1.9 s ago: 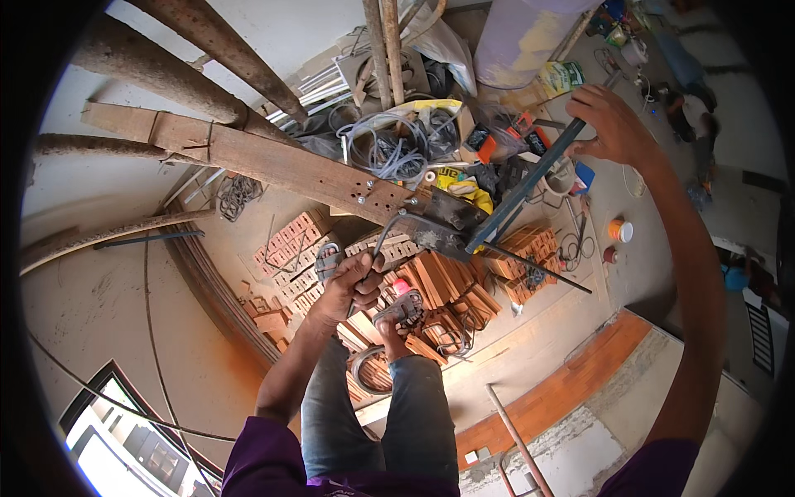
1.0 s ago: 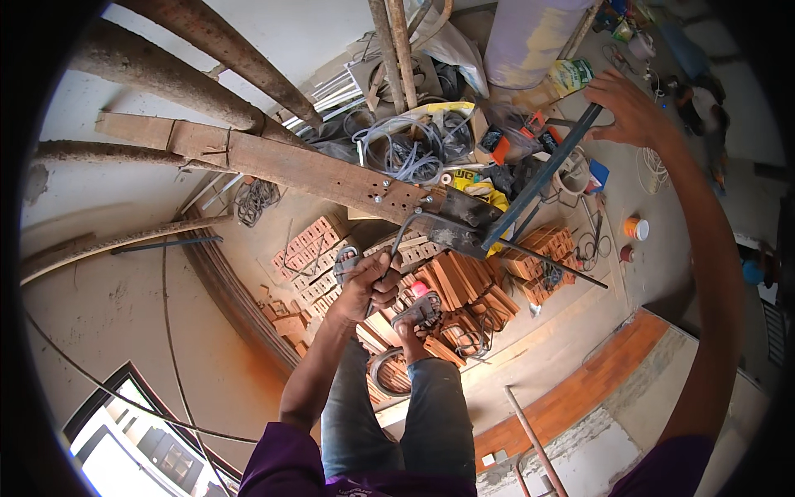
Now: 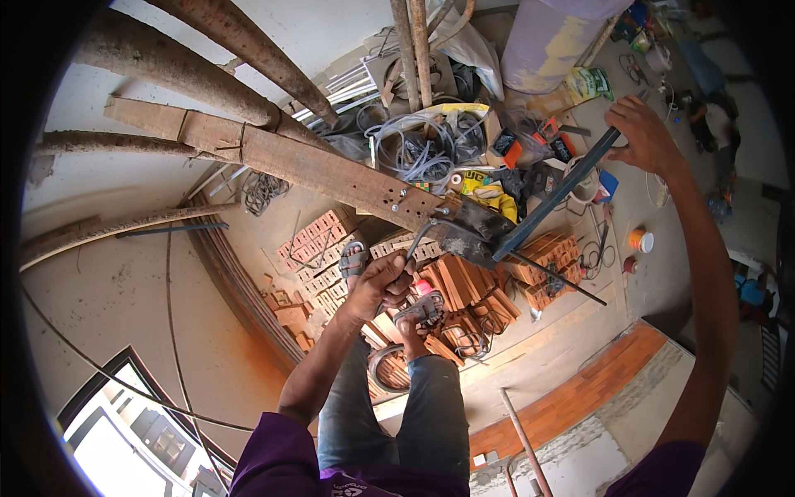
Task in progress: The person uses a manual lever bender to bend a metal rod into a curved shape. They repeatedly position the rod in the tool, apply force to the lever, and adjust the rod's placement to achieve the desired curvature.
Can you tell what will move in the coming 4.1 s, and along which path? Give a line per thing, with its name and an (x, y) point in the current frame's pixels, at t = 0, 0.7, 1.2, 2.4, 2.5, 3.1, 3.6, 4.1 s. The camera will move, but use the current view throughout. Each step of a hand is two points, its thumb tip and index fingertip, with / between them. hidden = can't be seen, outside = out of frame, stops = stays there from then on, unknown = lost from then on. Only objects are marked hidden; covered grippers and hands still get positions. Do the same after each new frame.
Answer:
bent metal rod: (487, 244) (491, 241) (492, 242) (485, 247) (480, 246) (457, 238) (462, 243) (474, 240)
blue bending lever: (558, 193) (560, 192) (562, 192) (563, 209) (559, 213) (547, 195) (562, 198) (559, 197)
left hand: (398, 257)/(411, 270) (398, 256)/(412, 272) (401, 257)/(413, 272) (399, 263)/(412, 239) (395, 260)/(406, 237) (381, 248)/(392, 248) (376, 250)/(375, 264) (390, 250)/(399, 267)
right hand: (606, 162)/(616, 124) (616, 153)/(615, 115) (618, 157)/(622, 119) (621, 182)/(630, 140) (618, 189)/(629, 153) (595, 180)/(604, 142) (628, 174)/(636, 144) (629, 170)/(645, 143)

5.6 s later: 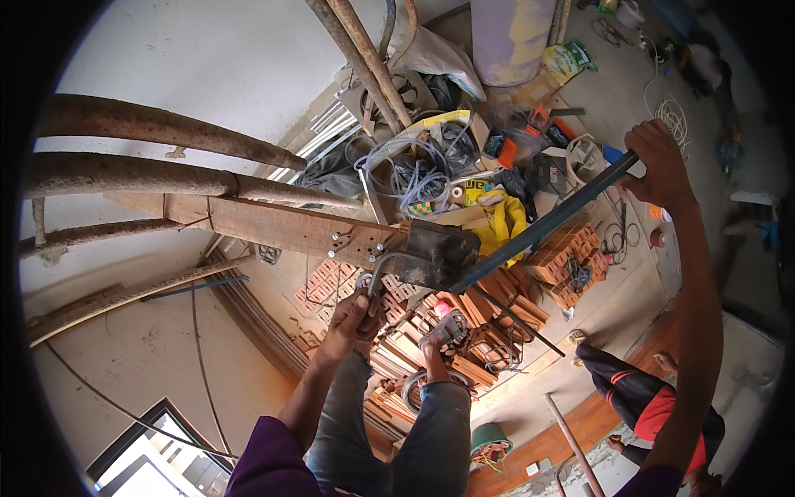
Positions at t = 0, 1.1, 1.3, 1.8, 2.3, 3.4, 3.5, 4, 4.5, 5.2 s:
bent metal rod: (442, 267) (449, 267) (452, 266) (442, 269) (438, 283) (440, 257) (442, 257) (442, 259) (451, 262) (445, 265)
blue bending lever: (547, 224) (553, 237) (559, 243) (543, 270) (560, 256) (562, 239) (563, 239) (553, 242) (553, 239) (554, 268)
right hand: (618, 185)/(637, 154) (634, 206)/(646, 183) (637, 221)/(650, 198) (619, 263)/(636, 248) (629, 237)/(662, 218) (646, 224)/(671, 202) (647, 225)/(674, 203) (634, 231)/(655, 210) (630, 221)/(650, 201) (625, 256)/(643, 243)

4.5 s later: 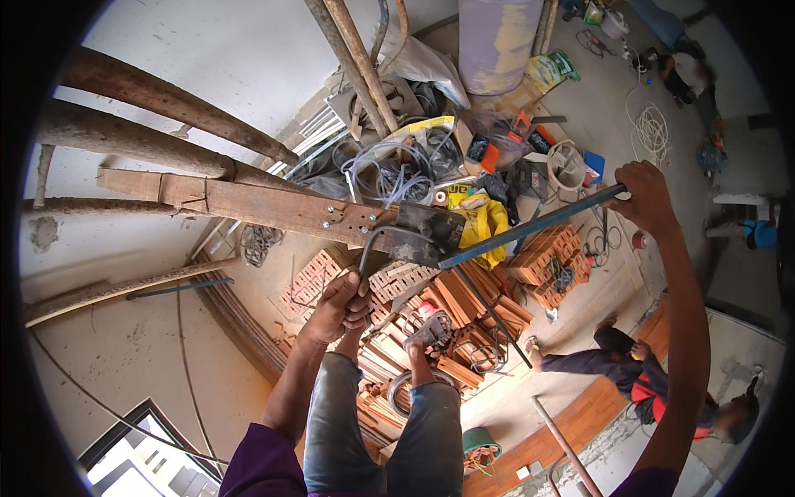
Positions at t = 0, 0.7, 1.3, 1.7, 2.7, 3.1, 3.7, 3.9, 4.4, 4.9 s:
bent metal rod: (437, 246) (432, 248) (438, 250) (438, 248) (428, 239) (426, 238) (421, 237) (432, 240) (436, 254) (433, 254)
blue bending lever: (534, 226) (536, 256) (536, 227) (540, 233) (531, 232) (538, 227) (561, 286) (543, 381) (414, 395) (371, 395)
left hand: (351, 274)/(360, 295) (350, 279)/(358, 298) (350, 276)/(356, 297) (352, 277)/(360, 297) (356, 270)/(362, 295) (358, 275)/(363, 296) (364, 273)/(368, 278) (371, 270)/(370, 273) (364, 264)/(369, 274) (355, 269)/(359, 288)
right hand: (606, 207)/(624, 187) (604, 241)/(621, 227) (610, 207)/(627, 186) (611, 209)/(622, 189) (602, 226)/(614, 210) (608, 219)/(624, 200) (572, 322)/(576, 328) (499, 393)/(505, 398) (400, 391)/(400, 408) (363, 386)/(364, 398)

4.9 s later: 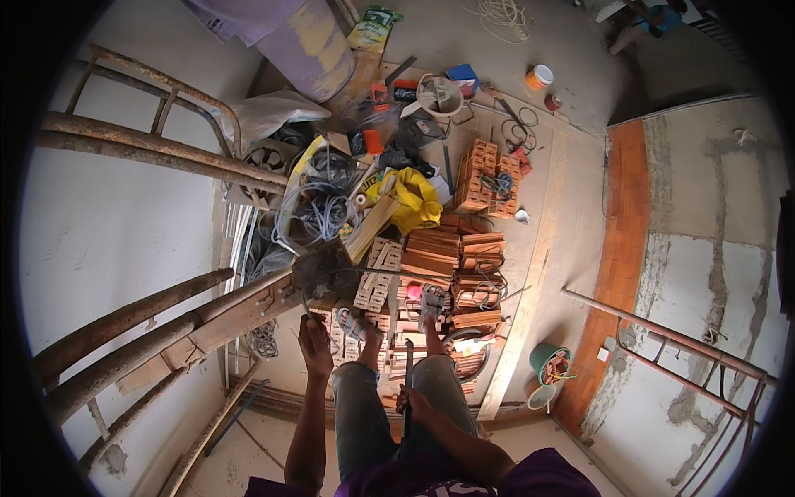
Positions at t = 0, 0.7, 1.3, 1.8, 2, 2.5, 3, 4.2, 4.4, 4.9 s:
bent metal rod: (350, 268) (420, 362) (425, 366) (423, 359) (422, 356) (420, 349) (406, 351) (373, 332) (365, 326) (384, 311)
blue bending lever: (409, 388) (420, 404) (434, 362) (442, 338) (439, 337) (435, 344) (427, 342) (425, 342) (407, 332) (396, 313)
left hand: (307, 320)/(322, 328) (427, 356)/(425, 354) (410, 357)/(418, 365) (298, 320)/(296, 322) (279, 288)/(274, 292) (273, 290)/(274, 295) (411, 357)/(410, 352) (339, 339)/(343, 333) (339, 322)/(344, 317) (363, 302)/(365, 306)
right hand: (398, 385)/(405, 394) (416, 388)/(419, 395) (432, 349)/(426, 356) (438, 337)/(439, 347) (434, 344)/(436, 353) (428, 354)/(430, 363) (419, 365)/(419, 369) (419, 351)/(423, 349) (401, 337)/(407, 339) (399, 324)/(403, 322)

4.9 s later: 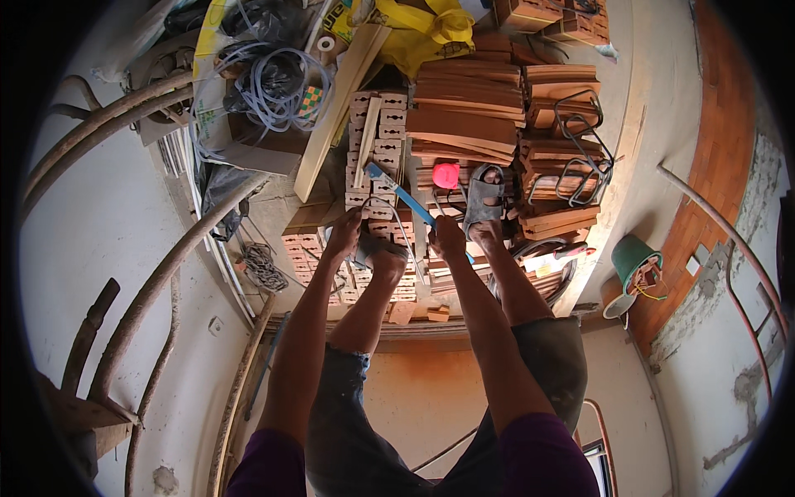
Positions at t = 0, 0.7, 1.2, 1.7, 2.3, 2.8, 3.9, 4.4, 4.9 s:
bent metal rod: (397, 220) (394, 205) (437, 367) (423, 482) outside (100, 460) (91, 431) stops
red tape measure: (446, 175) (430, 216) (433, 367) outside outside hidden hidden hidden hidden
left hand: (358, 213)/(365, 217) (372, 225)/(371, 220) (417, 334)/(428, 316) (355, 482)/(349, 413) outside/(361, 471) (109, 439)/(108, 411) (101, 425)/(96, 394) stops
right hand: (430, 230)/(437, 227) (426, 215)/(434, 201) (442, 360)/(436, 319) (536, 388)/(530, 357) outside unknown

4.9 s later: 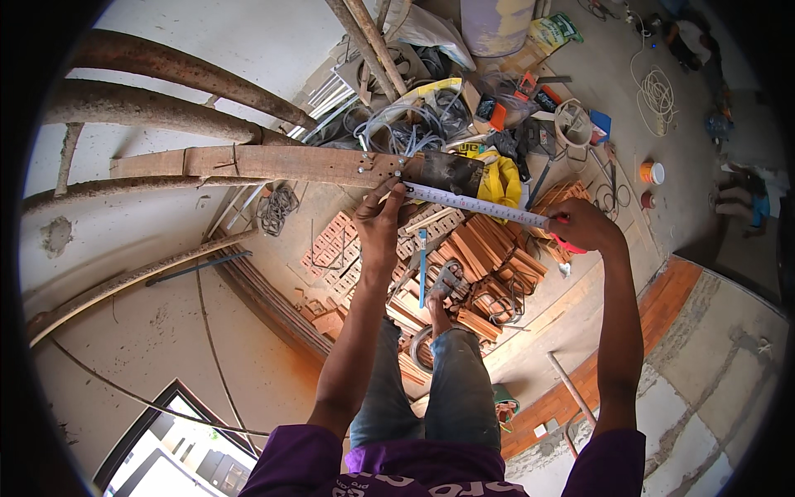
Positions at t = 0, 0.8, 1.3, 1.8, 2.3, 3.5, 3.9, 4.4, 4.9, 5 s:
bent metal rod: (452, 205) (455, 205) (458, 222) (454, 211) hidden (404, 284) (450, 261) (441, 179) (451, 175) (450, 177)
blue bending lever: (422, 268) (422, 268) (422, 268) (422, 268) (422, 268) (420, 273) (475, 314) (517, 248) (538, 244) (533, 247)
red tape measure: (569, 237) (569, 239) (566, 257) (566, 247) (460, 325) (459, 273) stops
left hand: (400, 188)/(399, 180) (401, 188)/(400, 179) (406, 204)/(398, 196) (399, 195)/(400, 192) (450, 312)/(448, 309) (404, 269)/(400, 276) (398, 280)/(396, 296) (373, 206)/(388, 220) (388, 203)/(399, 217) (389, 201)/(399, 215)
right hand: (550, 229)/(551, 223) (550, 229)/(552, 227) (548, 242)/(549, 242) (548, 236)/(550, 235) (461, 295)/(463, 288) (415, 275)/(415, 278) (457, 307)/(452, 297) (509, 260)/(501, 242) (517, 248)/(513, 234) (516, 248)/(512, 235)

